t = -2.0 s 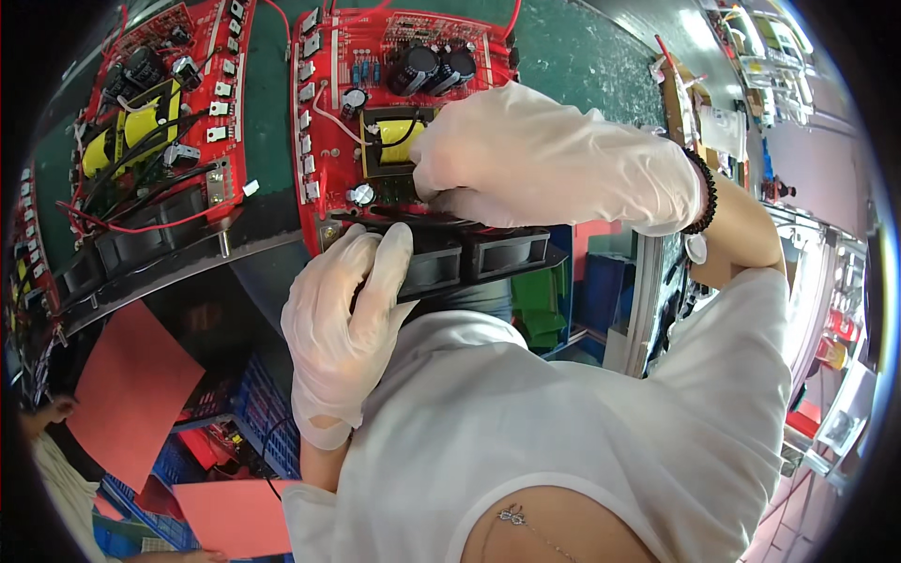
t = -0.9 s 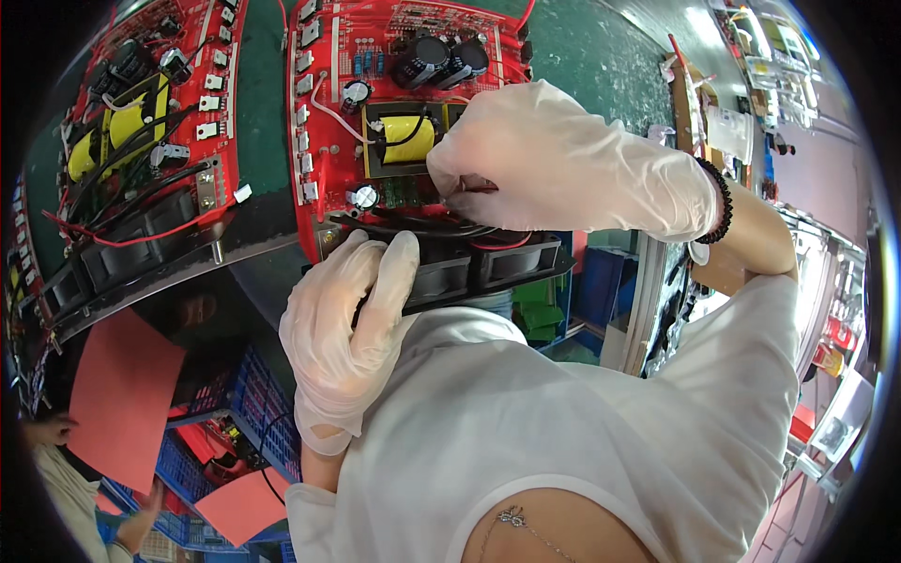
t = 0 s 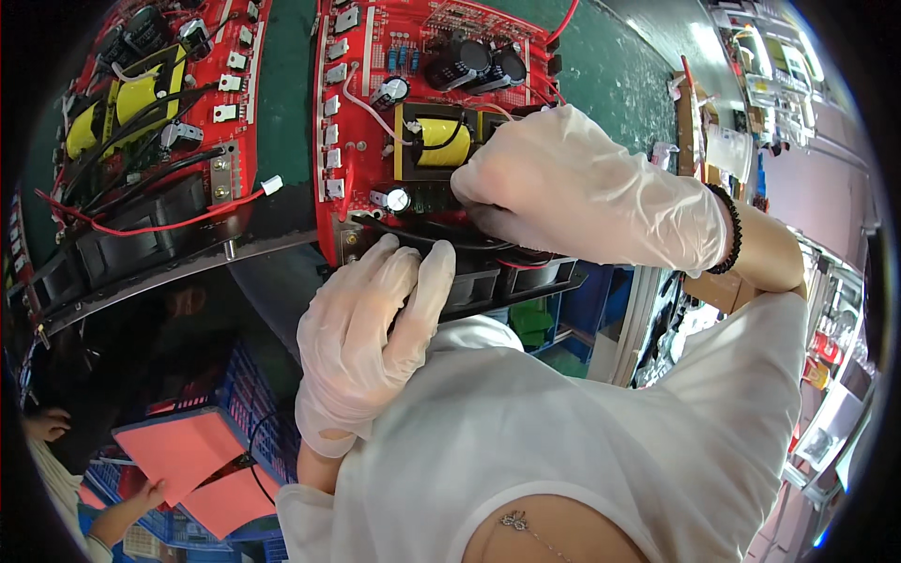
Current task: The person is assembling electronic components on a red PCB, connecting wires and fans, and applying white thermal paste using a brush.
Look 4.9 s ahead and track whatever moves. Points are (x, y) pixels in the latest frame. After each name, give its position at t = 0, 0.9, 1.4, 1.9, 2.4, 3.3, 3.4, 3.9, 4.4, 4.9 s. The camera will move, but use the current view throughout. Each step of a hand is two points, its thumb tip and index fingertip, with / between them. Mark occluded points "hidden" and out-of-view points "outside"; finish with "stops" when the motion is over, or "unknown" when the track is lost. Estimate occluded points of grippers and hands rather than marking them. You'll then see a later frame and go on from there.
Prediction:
red circuit board with fans: (436, 141) (436, 141) (436, 141) (436, 141) (436, 141) (436, 141) (436, 141) (436, 141) (436, 141) (441, 118)
white and pink paste tube: hidden (655, 159) (708, 120) (574, 85) (468, 141) (478, 141) (477, 143) (482, 146) (517, 119) (777, 128)
left hand: (420, 292)/(445, 245) (400, 282)/(409, 234) (403, 287)/(413, 234) (420, 300)/(432, 245) (419, 286)/(441, 248) (415, 311)/(437, 252) (415, 310)/(438, 252) (419, 307)/(432, 249) (417, 297)/(452, 245) (412, 255)/(437, 231)
right hand: (498, 208)/(497, 196) (674, 141)/(683, 161) (717, 114)/(694, 107) (574, 122)/(520, 89) (480, 209)/(451, 168) (477, 205)/(453, 159) (475, 208)/(451, 161) (479, 206)/(470, 167) (508, 173)/(485, 141) (797, 140)/(783, 97)

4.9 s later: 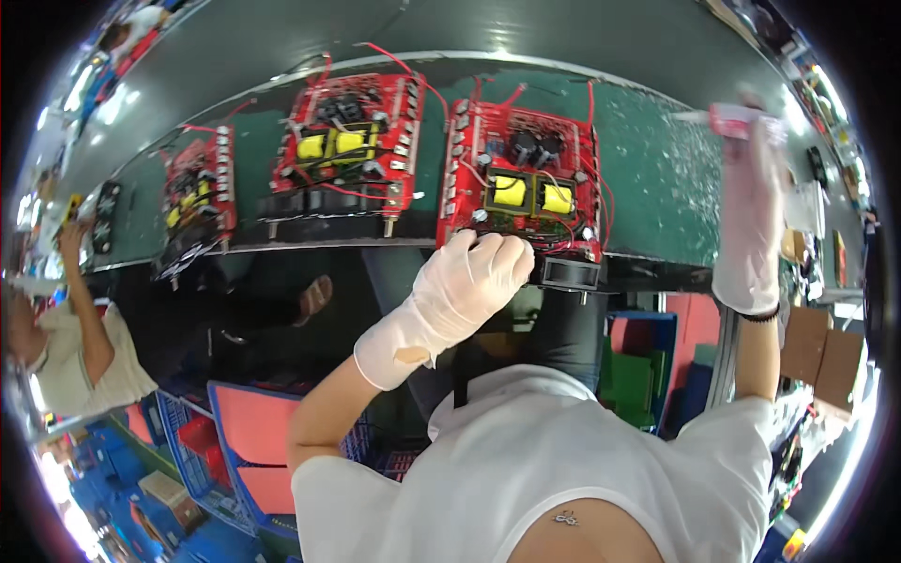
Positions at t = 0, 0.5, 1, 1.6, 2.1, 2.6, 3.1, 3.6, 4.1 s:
red circuit board with fans: (528, 190) (420, 135) (74, 286) (108, 204) (129, 213) hidden hidden hidden hidden
red circuit board with fans: (345, 148) (350, 145) (355, 142) (552, 148) (584, 175) (596, 199) stops
white and pink paste tube: (739, 122) (507, 109) (302, 166) (663, 152) (684, 217) (728, 255) (718, 218) (708, 214) (708, 214)
left hand: (498, 267)/(512, 249) (317, 317)/(247, 271) (131, 357)/(97, 386) (116, 266)/(91, 265) (132, 257)/(113, 248) (293, 195)/(295, 161) (545, 200)/(552, 191) (568, 244)/(584, 226) (585, 316)/(606, 300)
right hand: (758, 121)/(743, 94) (743, 102)/(756, 65) (326, 209)/(285, 180) (613, 223)/(623, 181) (630, 271)/(645, 231) (663, 289)/(693, 249) (717, 250)/(708, 218) (661, 239)/(648, 257) (667, 185)/(648, 174)

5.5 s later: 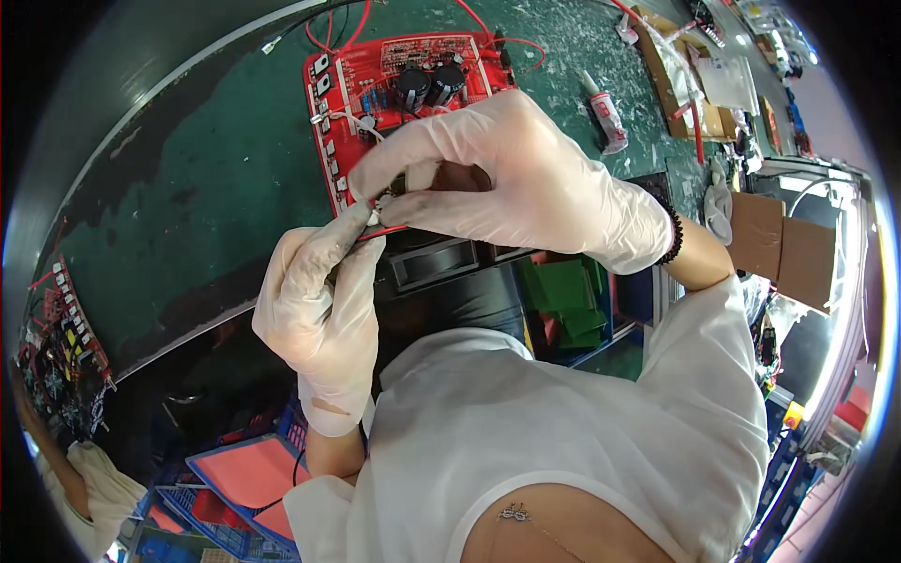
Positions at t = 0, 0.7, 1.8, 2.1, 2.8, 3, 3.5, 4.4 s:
left hand: (370, 238)/(355, 209) (466, 311)/(475, 300) (443, 307)/(450, 288) (402, 284)/(385, 255) (332, 287)/(310, 272) (334, 275)/(314, 258) (438, 289)/(438, 250) (442, 292)/(440, 250)
right hand: (408, 221)/(402, 201) (491, 188)/(484, 179) (471, 174)/(465, 163) (425, 276)/(413, 257) (354, 268)/(353, 258) (349, 256)/(343, 241) (484, 184)/(485, 179) (493, 185)/(487, 177)

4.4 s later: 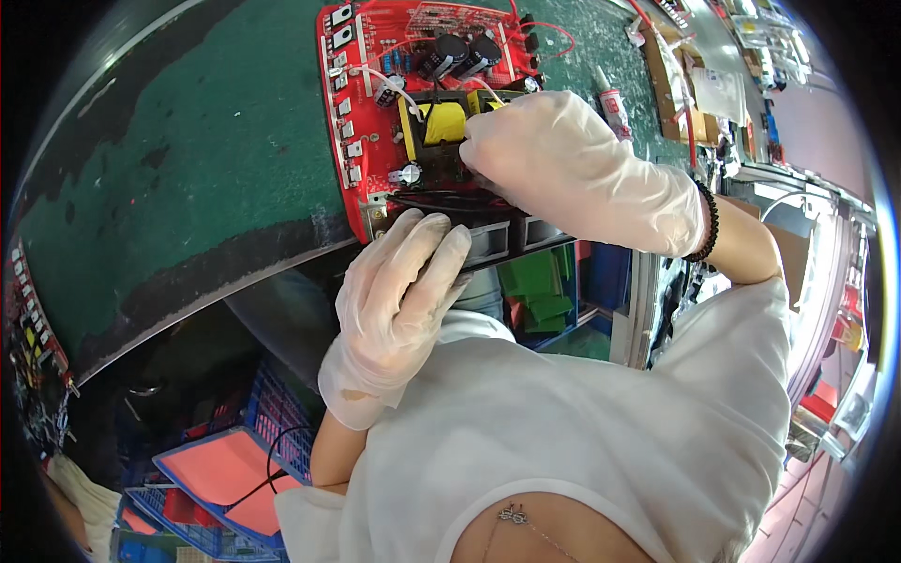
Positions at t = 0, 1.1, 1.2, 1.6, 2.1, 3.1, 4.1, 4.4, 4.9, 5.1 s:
left hand: (449, 274)/(465, 230) (446, 263)/(462, 224) (445, 262)/(461, 221) (450, 272)/(464, 233) (452, 272)/(465, 233) (448, 273)/(464, 233) (457, 293)/(466, 246) (454, 284)/(465, 235) stops
right hand: (508, 166)/(503, 157) (494, 172)/(492, 160) (503, 169)/(496, 160) (535, 183)/(515, 169) (508, 160)/(498, 154) (501, 171)/(505, 163) (507, 180)/(506, 168) stops

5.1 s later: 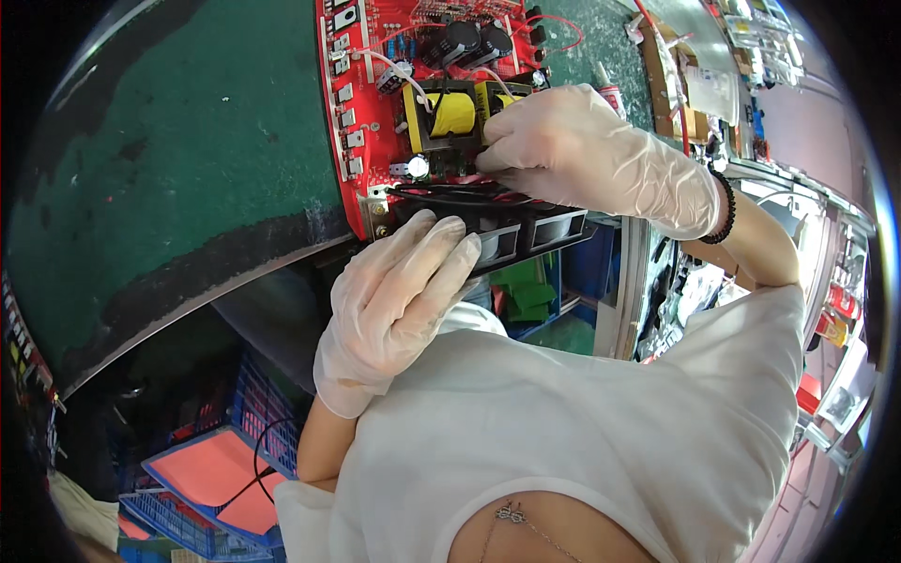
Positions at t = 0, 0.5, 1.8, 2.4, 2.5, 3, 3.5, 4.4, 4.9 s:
red circuit board with fans: hidden hidden outside (94, 251) (132, 224) stops
left hand: (452, 282)/(472, 240) (273, 182)/(271, 70) unknown
right hand: (511, 173)/(495, 163) (497, 167)/(496, 158) (498, 159)/(493, 151) (499, 156)/(486, 143) (504, 157)/(488, 152) (514, 158)/(499, 154) (508, 167)/(503, 160) (488, 135)/(475, 118) (483, 133)/(458, 112)

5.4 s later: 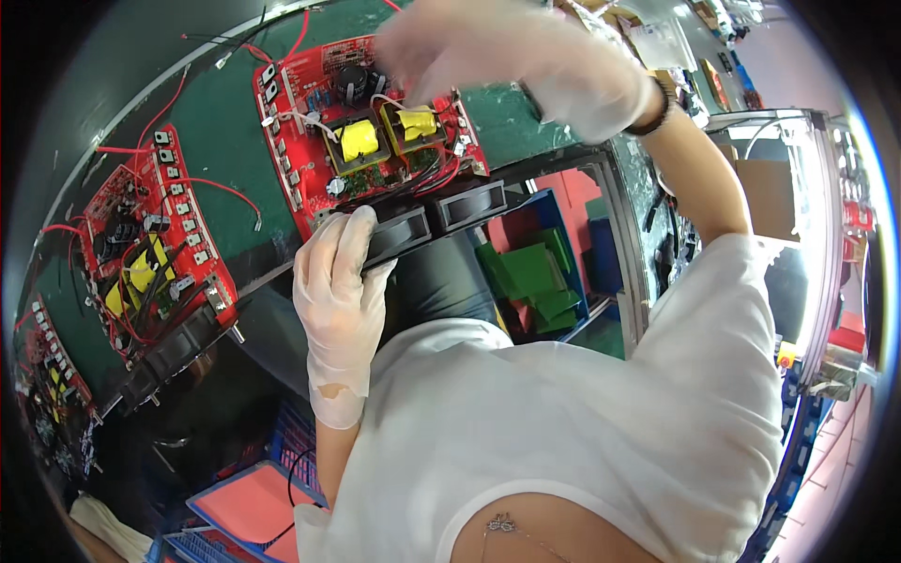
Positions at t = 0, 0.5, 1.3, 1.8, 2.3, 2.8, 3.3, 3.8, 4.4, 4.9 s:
white and pink paste tube: (551, 80) (557, 74) (377, 91) (392, 133) (400, 142) (400, 143) (425, 161) (552, 38) (575, 57) (575, 57)
left hand: (390, 253)/(371, 211) (389, 261)/(374, 206) (400, 265)/(387, 213) (399, 267)/(388, 214) (397, 267)/(386, 214) (401, 267)/(386, 214) (407, 270)/(382, 211) (296, 236)/(288, 188) (312, 93)/(287, 59) (322, 78)/(309, 65)
right hand: (439, 96)/(432, 74) (552, 89)/(555, 81) (399, 84)/(383, 66) (398, 142)/(378, 113) (410, 153)/(379, 120) (412, 151)/(378, 123) (432, 164)/(395, 139) (551, 35)/(538, 12) (467, 73)/(461, 36) (449, 65)/(430, 40)

